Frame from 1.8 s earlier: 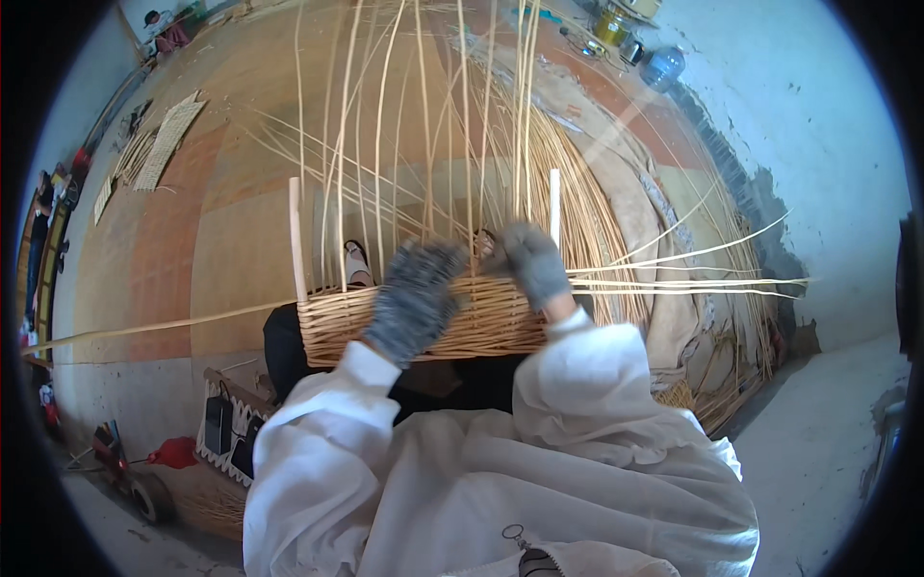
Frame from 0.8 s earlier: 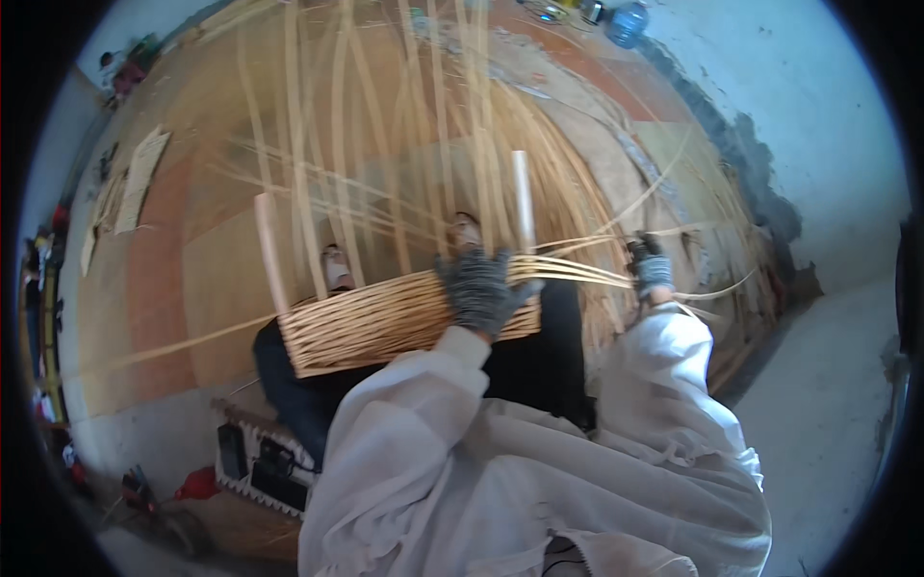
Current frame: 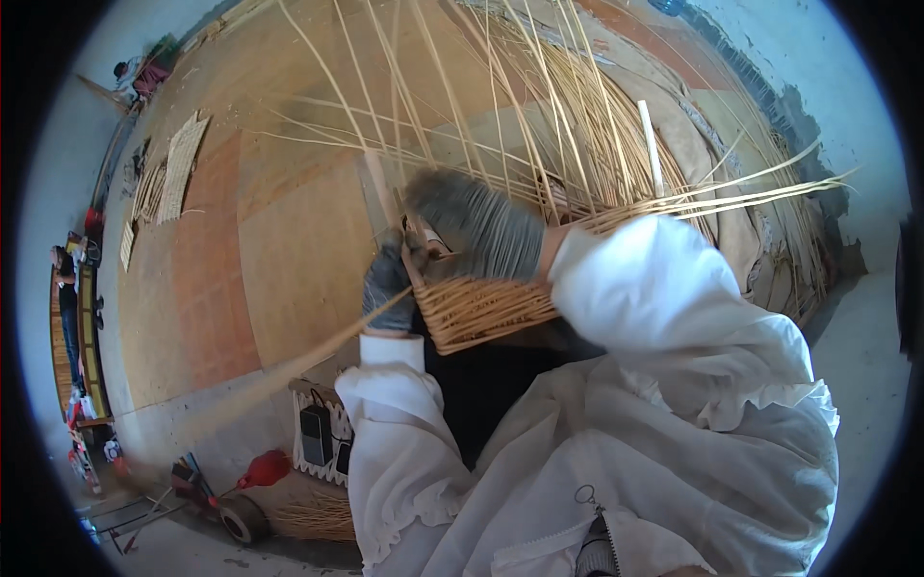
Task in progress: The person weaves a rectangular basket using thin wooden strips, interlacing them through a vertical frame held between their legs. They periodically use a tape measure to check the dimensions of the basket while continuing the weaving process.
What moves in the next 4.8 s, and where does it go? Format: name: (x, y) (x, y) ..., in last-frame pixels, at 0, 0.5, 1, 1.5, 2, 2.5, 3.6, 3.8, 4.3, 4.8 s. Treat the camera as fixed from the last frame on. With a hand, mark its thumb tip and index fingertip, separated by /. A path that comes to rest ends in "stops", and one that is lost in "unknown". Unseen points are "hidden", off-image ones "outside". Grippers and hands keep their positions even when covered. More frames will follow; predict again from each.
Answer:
rectangular wicker basket: (520, 286) (540, 273) (522, 272) (550, 267) (527, 271) (543, 264) (552, 255) (556, 260) (548, 262) (548, 262)
blue tape measure: hidden hidden hidden hidden hidden hidden (650, 344) (650, 344) (664, 339) (695, 327)
thin wicker strip: (289, 371) (632, 183) (499, 131) (705, 94) (553, 53) (714, 123) hidden hidden hidden hidden
left hand: (381, 243)/(408, 243) (398, 230)/(413, 234) (437, 251)/(424, 253) (447, 216)/(429, 242) (563, 245)/(522, 211) (618, 248)/(588, 198) (563, 287)/(579, 210) (579, 288)/(579, 219) (654, 324)/(663, 293) (652, 345)/(649, 329)
right hand: (425, 271)/(404, 226) (524, 219)/(514, 218) (476, 148)/(477, 126) (559, 191)/(552, 194) (536, 118)/(536, 91) (633, 147)/(631, 133) (696, 352)/(698, 359) (641, 365)/(644, 370) (666, 362)/(669, 363) (670, 325)/(678, 308)

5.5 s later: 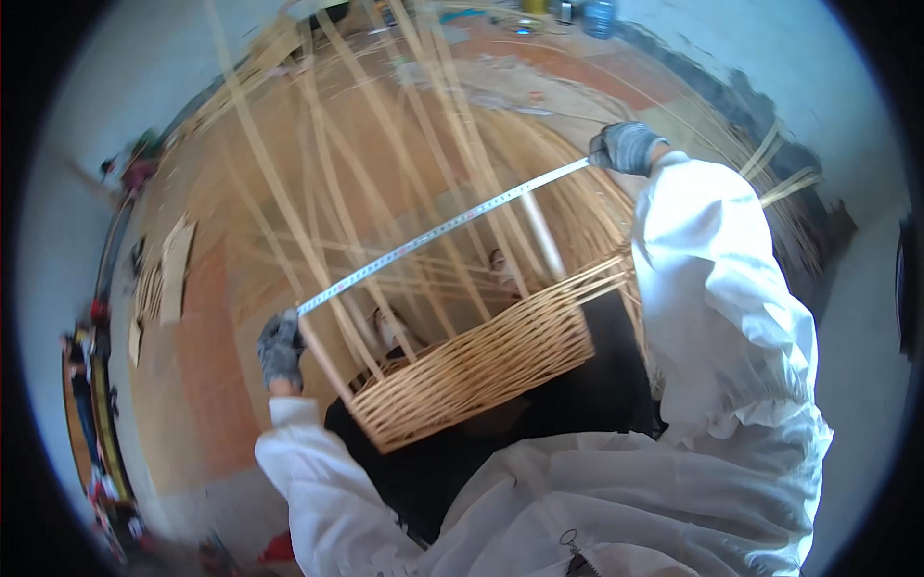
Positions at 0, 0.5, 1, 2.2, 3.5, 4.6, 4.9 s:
rectangular wicker basket: (469, 364) (469, 364) (469, 364) (460, 362) (488, 271) (481, 380) (485, 367)
blue tape measure: (603, 156) (550, 199) (556, 197) hidden hidden (642, 376) (642, 376)
left hand: (282, 317)/(285, 321) (282, 320)/(284, 326) (277, 316)/(284, 322) (332, 234)/(343, 228) (503, 363)/(506, 377) (491, 363)/(439, 330) (499, 361)/(470, 332)
right hand: (587, 161)/(596, 156) (548, 194)/(558, 192) (554, 192)/(568, 191) (459, 249)/(436, 224) (552, 116)/(571, 130) (679, 332)/(671, 325) (659, 410)/(659, 410)

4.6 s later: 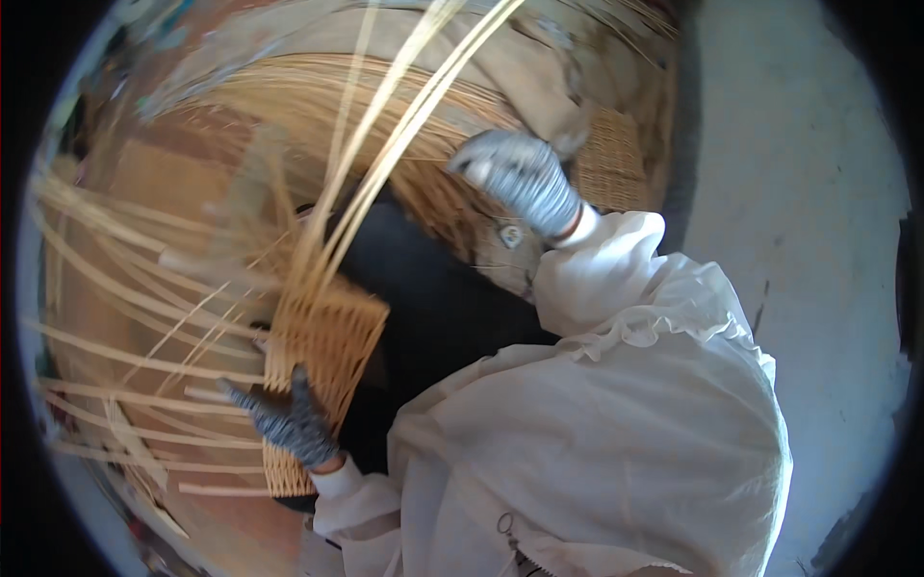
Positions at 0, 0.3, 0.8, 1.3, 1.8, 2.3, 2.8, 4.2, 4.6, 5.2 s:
rectangular wicker basket: (318, 378) (308, 366) (308, 392) (308, 392) (308, 392) (308, 392) (308, 392) (300, 381) (298, 383) (230, 413)
blue tape measure: (510, 235) (510, 235) (485, 295) (444, 390) (244, 110) (288, 118) (276, 133) hidden hidden hidden
left hand: (297, 370)/(235, 377) (297, 367)/(251, 363) (424, 405)/(410, 387) (417, 444)/(395, 438) (184, 485)/(182, 480) (182, 474)/(185, 467) (182, 483)/(182, 473) (311, 406)/(245, 382) (325, 415)/(270, 389) outside/(214, 564)
right hand: (477, 190)/(466, 184) (560, 253)/(562, 252) (512, 252)/(510, 240) (440, 448)/(413, 402) (222, 169)/(229, 166) (212, 180)/(233, 166) (211, 174)/(226, 158) (465, 286)/(431, 257) (305, 400)/(242, 395) (155, 115)/(195, 96)

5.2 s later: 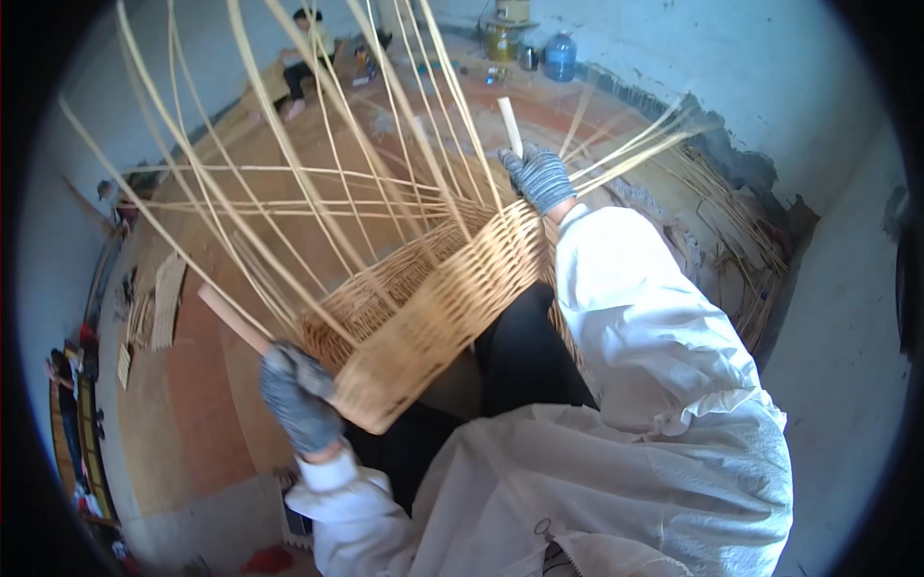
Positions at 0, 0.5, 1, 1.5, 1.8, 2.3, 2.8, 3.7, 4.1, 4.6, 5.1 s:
rectangular wicker basket: (430, 310) (438, 296) (400, 318) (394, 316) (390, 320) (386, 314) (377, 326) (419, 293) (411, 303) (412, 299) (408, 306)
left hand: (278, 354)/(301, 363) (525, 367)/(515, 352) (296, 401)/(311, 416) (357, 401)/(321, 397) (468, 401)/(442, 378) (423, 432)/(427, 432) (493, 284)/(476, 278) (327, 274)/(337, 283) (318, 288)/(331, 289) (325, 300)/(338, 291) (325, 299)/(336, 292)
right hand: (504, 157)/(516, 165) (501, 157)/(515, 169) (503, 203)/(511, 220) (506, 227)/(507, 232) (495, 222)/(499, 228) (507, 253)/(510, 250) (526, 384)/(515, 358) (448, 242)/(453, 231) (427, 241)/(440, 231) (420, 235)/(439, 232) (416, 243)/(443, 230)

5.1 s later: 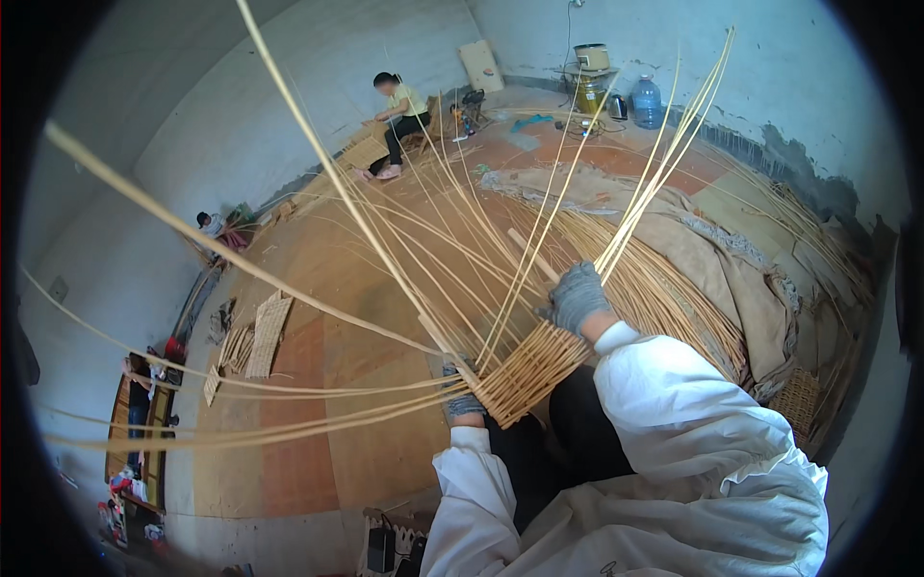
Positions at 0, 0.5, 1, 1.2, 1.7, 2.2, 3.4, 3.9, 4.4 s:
rectangular wicker basket: (527, 368) (536, 360) (543, 367) (555, 350) (530, 366) (549, 420) (568, 392) (543, 407) (544, 413)
left hand: (445, 357)/(457, 352) (452, 356)/(464, 353) (444, 355)/(459, 353) (444, 336)/(457, 347) (417, 360)/(434, 360) (430, 409)/(449, 404) (594, 404)/(577, 360) (568, 461)/(540, 425) (583, 492)/(576, 466)
right hand: (540, 310)/(564, 296) (554, 289)/(566, 281) (556, 282)/(570, 278) (561, 262)/(578, 256) (557, 279)/(569, 275) (585, 363)/(595, 336) (699, 505)/(701, 510) (723, 478)/(728, 480) (704, 494)/(706, 496)

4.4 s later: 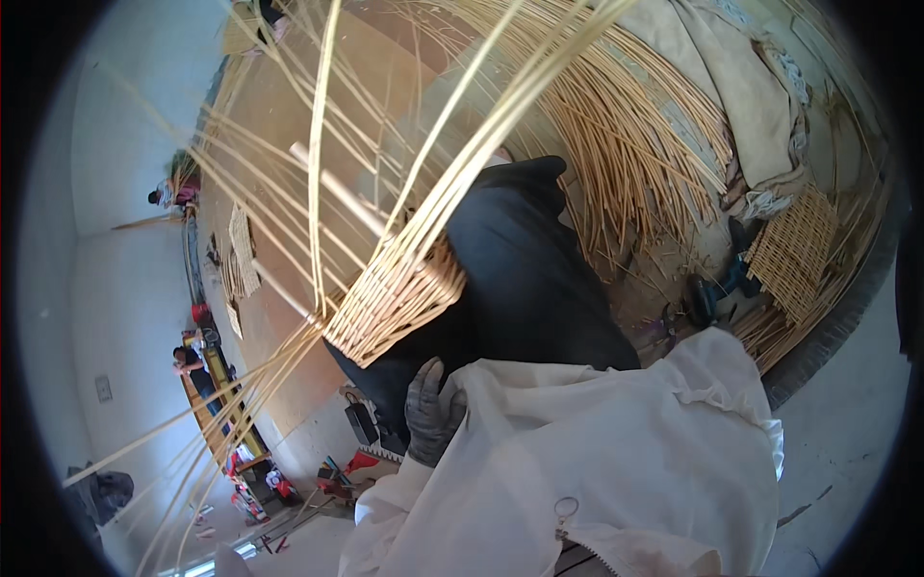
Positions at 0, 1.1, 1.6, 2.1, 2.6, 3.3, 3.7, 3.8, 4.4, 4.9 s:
blue tape measure: hidden (495, 186) (375, 128) (449, 77) (423, 88) stops
left hand: (460, 390)/(438, 365) (303, 345)/(312, 336) (299, 273)/(279, 261) (267, 269)/(275, 254) (266, 270)/(278, 257) (264, 269)/(268, 265) stops
right hand: (690, 327)/(694, 326) (392, 247)/(405, 244) (308, 169)/(316, 154) (348, 124)/(373, 103) (341, 116)/(378, 94) (348, 114)/(381, 94) (349, 113)/(387, 94) (348, 114)/(387, 95) stops

